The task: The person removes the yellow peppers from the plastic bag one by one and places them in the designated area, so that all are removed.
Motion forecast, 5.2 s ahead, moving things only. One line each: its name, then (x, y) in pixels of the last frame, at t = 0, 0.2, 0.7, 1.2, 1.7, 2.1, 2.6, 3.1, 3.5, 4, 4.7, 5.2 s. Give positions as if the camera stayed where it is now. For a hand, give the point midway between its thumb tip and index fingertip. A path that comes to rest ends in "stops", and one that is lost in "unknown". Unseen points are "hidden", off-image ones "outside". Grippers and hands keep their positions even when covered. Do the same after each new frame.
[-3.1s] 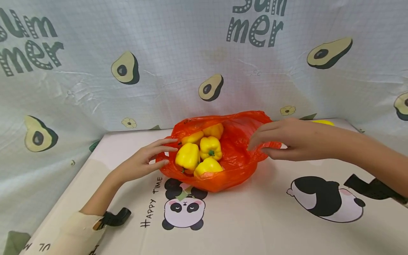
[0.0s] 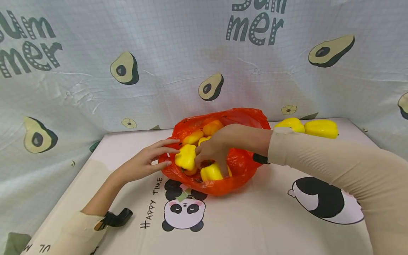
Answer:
yellow bell pepper: (214, 173) (213, 173) (218, 174) (219, 171) (216, 159) (226, 149) (241, 149) (251, 148) (264, 144) (273, 144) (285, 140) (289, 140)
right hand: (211, 175) (209, 175) (213, 180) (210, 179) (210, 163) (217, 152) (233, 152) (243, 152) (255, 147) (266, 146) (277, 142) (282, 143)

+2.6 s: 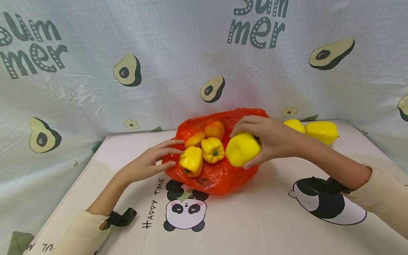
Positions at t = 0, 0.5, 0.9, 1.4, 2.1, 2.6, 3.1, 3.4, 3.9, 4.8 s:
yellow bell pepper: (243, 149) (253, 149) (265, 145) (274, 145) (286, 142) (290, 142) (299, 143) (303, 142) (308, 142) (315, 146)
right hand: (235, 153) (244, 153) (256, 148) (267, 147) (278, 144) (282, 144) (294, 145) (298, 144) (303, 143) (310, 147)

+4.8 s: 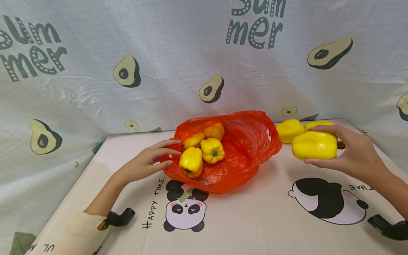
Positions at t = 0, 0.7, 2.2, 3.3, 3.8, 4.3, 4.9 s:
yellow bell pepper: (314, 146) (323, 139) (343, 137) (370, 135) (371, 134) (360, 135) (349, 132)
right hand: (309, 147) (319, 141) (338, 135) (366, 124) (370, 122) (361, 126) (351, 125)

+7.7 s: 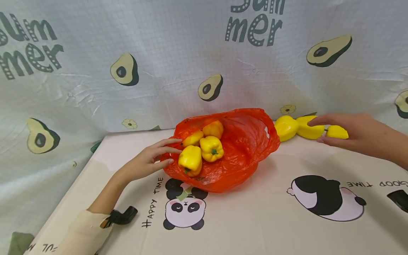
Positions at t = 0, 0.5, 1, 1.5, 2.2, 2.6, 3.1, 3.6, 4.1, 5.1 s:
right hand: (311, 135) (292, 150) (279, 160) (265, 162) (239, 161) (224, 155) (213, 152) (199, 149) (191, 147) (188, 162)

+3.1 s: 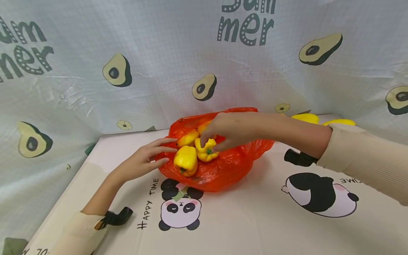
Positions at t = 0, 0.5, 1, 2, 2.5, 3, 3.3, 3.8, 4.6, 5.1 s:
yellow bell pepper: (186, 160) (186, 160) (186, 160) (186, 161) (190, 159) (193, 151) (194, 142) (206, 129) (230, 123) (247, 121)
right hand: (207, 152) (193, 149) (186, 148) (183, 162) (182, 162) (183, 154) (187, 146) (198, 134) (219, 127) (237, 125)

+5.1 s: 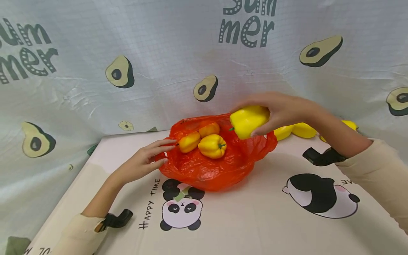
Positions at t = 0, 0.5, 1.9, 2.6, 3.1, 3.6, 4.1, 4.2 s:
yellow bell pepper: (249, 121) (272, 121) (304, 126) (307, 133) (305, 137) (303, 138) (300, 143) (300, 143)
right hand: (238, 125) (261, 124) (291, 126) (294, 132) (292, 136) (291, 138) (289, 143) (289, 143)

